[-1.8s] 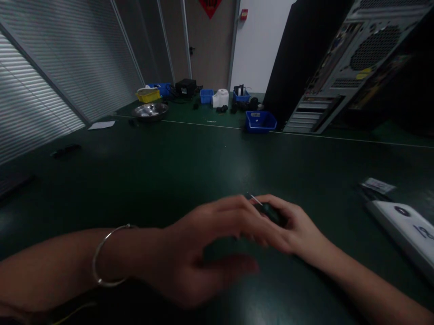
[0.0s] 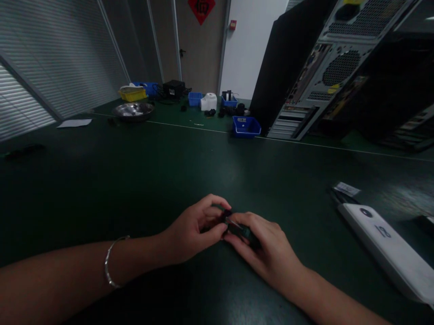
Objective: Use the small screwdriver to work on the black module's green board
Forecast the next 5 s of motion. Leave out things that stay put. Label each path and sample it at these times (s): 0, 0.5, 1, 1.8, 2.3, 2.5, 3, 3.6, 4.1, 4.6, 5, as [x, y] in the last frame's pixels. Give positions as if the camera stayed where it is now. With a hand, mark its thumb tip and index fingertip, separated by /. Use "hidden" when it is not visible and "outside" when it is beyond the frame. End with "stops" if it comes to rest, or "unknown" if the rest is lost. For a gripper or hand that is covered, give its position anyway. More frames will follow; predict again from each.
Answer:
small green-handled screwdriver: [245, 233] [250, 227] [245, 224] [240, 223] [242, 226] [242, 226] [242, 228] [242, 229] [241, 225] [245, 218] [244, 220]
small black module housing: [226, 218] [223, 215] [221, 210] [213, 207] [215, 211] [215, 211] [215, 208] [225, 204] [224, 201] [221, 202] [220, 207]
tiny green circuit board: hidden hidden hidden [216, 207] [217, 211] [218, 211] [215, 206] [220, 210] [224, 208] stops
left hand: [229, 229]/[232, 213] [225, 223]/[235, 211] [219, 215]/[231, 206] [219, 214]/[225, 204] [222, 219]/[227, 209] [222, 220]/[227, 209] [221, 213]/[227, 205] [221, 213]/[228, 205] [224, 213]/[229, 201] [222, 211]/[231, 201] [221, 214]/[229, 208]
right hand: [230, 239]/[227, 227] [234, 233]/[230, 215] [238, 231]/[227, 209] [236, 227]/[221, 212] [236, 228]/[220, 215] [235, 229]/[220, 215] [238, 229]/[222, 214] [236, 234]/[221, 218] [236, 231]/[222, 217] [242, 225]/[231, 204] [241, 227]/[230, 208]

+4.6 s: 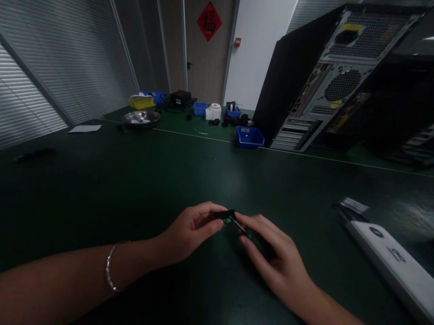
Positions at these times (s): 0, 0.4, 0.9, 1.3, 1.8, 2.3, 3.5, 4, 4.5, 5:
small green-handled screwdriver: [249, 234] [248, 235] [247, 237] [247, 240] [248, 242] [248, 243] [248, 237] [247, 237] [247, 237] [248, 240]
small black module housing: [224, 215] [223, 220] [221, 223] [219, 222] [219, 223] [220, 224] [219, 218] [220, 218] [221, 220] [217, 224]
tiny green circuit board: [227, 220] [227, 224] [222, 224] [219, 222] [219, 222] [220, 223] hidden [220, 218] [221, 220] [219, 225]
left hand: [225, 225]/[235, 215] [224, 228]/[232, 222] [226, 233]/[232, 222] [226, 233]/[230, 221] [227, 233]/[232, 222] [228, 234]/[232, 223] [220, 218]/[228, 208] [224, 226]/[227, 213] [225, 227]/[229, 217] [225, 233]/[231, 225]
right hand: [245, 241]/[235, 218] [244, 243]/[233, 222] [243, 244]/[230, 225] [242, 244]/[226, 226] [242, 244]/[227, 227] [241, 246]/[225, 229] [244, 244]/[232, 224] [243, 242]/[228, 225] [243, 242]/[229, 226] [243, 243]/[228, 230]

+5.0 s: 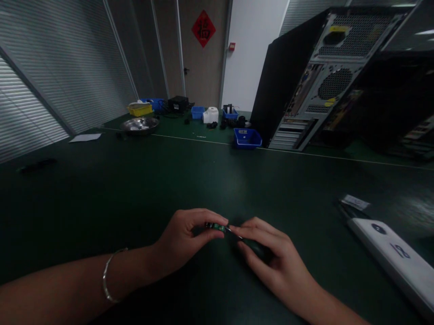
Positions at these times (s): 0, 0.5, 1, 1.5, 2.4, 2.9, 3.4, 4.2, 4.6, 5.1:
small green-handled screwdriver: [247, 242] [247, 242] [248, 242] [245, 242] [249, 233] [244, 231] [253, 227] [251, 244] [250, 248] [255, 247]
small black module housing: [216, 227] [218, 224] [219, 227] [220, 224] [216, 232] [221, 222] [224, 225] [228, 243] [230, 240] [227, 229]
tiny green circuit board: [218, 227] [219, 225] [219, 227] [219, 222] [229, 232] [228, 234] [239, 235] [233, 246] hidden hidden
left hand: [224, 235]/[230, 227] [225, 234]/[229, 223] [226, 235]/[230, 225] [226, 229]/[229, 224] [229, 244]/[225, 223] [225, 238]/[228, 216] [233, 245]/[228, 218] [234, 268]/[239, 239] [237, 252]/[241, 242] [227, 228]/[237, 227]
right hand: [242, 245]/[227, 232] [241, 245]/[226, 233] [241, 246]/[226, 234] [242, 248]/[226, 234] [244, 238]/[234, 229] [236, 245]/[235, 235] [244, 241]/[243, 230] [238, 255]/[237, 249] [239, 256]/[239, 257] [242, 250]/[239, 250]

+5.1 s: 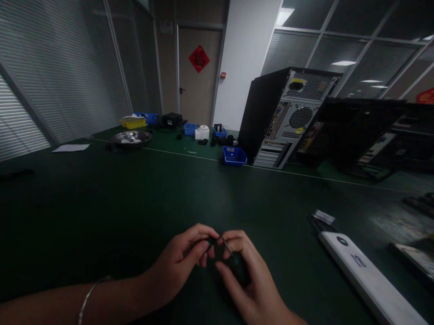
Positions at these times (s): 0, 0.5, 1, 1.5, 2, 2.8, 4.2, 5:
small green-handled screwdriver: [235, 258] [234, 250] [225, 250] [226, 255] [226, 255] [231, 260] [237, 253] [233, 257]
small black module housing: [211, 242] [208, 239] [201, 233] [201, 239] [201, 235] [202, 233] [209, 241] [205, 239]
tiny green circuit board: hidden hidden [201, 233] [202, 238] [201, 235] [201, 231] [209, 239] [206, 240]
left hand: [211, 241]/[220, 241] [207, 236]/[216, 236] [206, 242]/[214, 230] [205, 246]/[214, 240] [207, 244]/[214, 237] [208, 241]/[213, 232] [215, 253]/[216, 231] [208, 249]/[213, 236]
right hand: [224, 262]/[220, 262] [224, 257]/[220, 253] [224, 259]/[212, 239] [223, 260]/[206, 245] [222, 261]/[206, 243] [221, 267]/[212, 244] [229, 258]/[216, 235] [226, 260]/[211, 243]

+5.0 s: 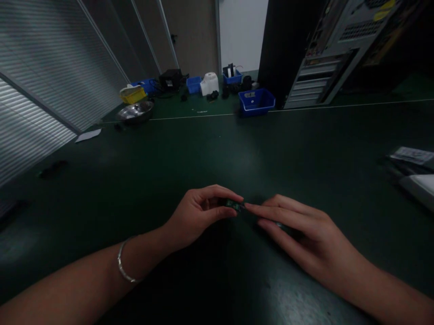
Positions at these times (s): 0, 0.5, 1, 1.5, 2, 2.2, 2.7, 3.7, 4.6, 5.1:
small green-handled screwdriver: [275, 224] [269, 217] [272, 208] [219, 248] [262, 219] [273, 200] [272, 209] [262, 214] [268, 207] hidden
small black module housing: [233, 206] [230, 203] [234, 204] [218, 187] [222, 193] [227, 200] [235, 212] [236, 213] [243, 208] [236, 210]
tiny green circuit board: [234, 206] [229, 201] [231, 206] [234, 212] [237, 219] [252, 200] [249, 213] hidden hidden hidden
left hand: [238, 215]/[243, 202] [237, 207]/[242, 199] [234, 202]/[237, 196] [227, 193]/[223, 182] [230, 202]/[225, 183] [236, 212]/[236, 193] [238, 208]/[244, 206] [246, 211]/[251, 205] [248, 217]/[259, 200] [239, 205]/[250, 208]
right hand: [264, 226]/[241, 210] [261, 221]/[238, 205] [266, 216]/[250, 200] [221, 257]/[207, 252] [246, 225]/[238, 223] [254, 206]/[254, 201] [259, 217]/[248, 212] [252, 220]/[240, 209] [248, 211]/[246, 205] unknown

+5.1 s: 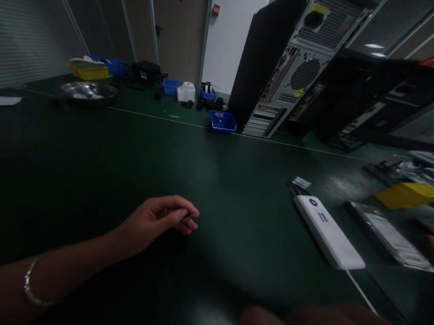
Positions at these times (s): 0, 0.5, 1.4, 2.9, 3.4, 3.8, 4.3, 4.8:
small green-handled screwdriver: hidden hidden [207, 220] hidden [208, 209] [208, 215] [205, 219] [203, 219]
small black module housing: [186, 216] [185, 209] [187, 214] [187, 213] [179, 202] [179, 203] [179, 205] [181, 211]
tiny green circuit board: hidden hidden [190, 217] hidden [183, 201] [179, 203] [179, 205] [181, 210]
left hand: [189, 211]/[198, 214] [190, 213]/[196, 203] [188, 225]/[194, 202] [186, 214]/[200, 207] [181, 207]/[196, 195] [181, 212]/[190, 201] [182, 215]/[190, 203] [185, 214]/[193, 206]

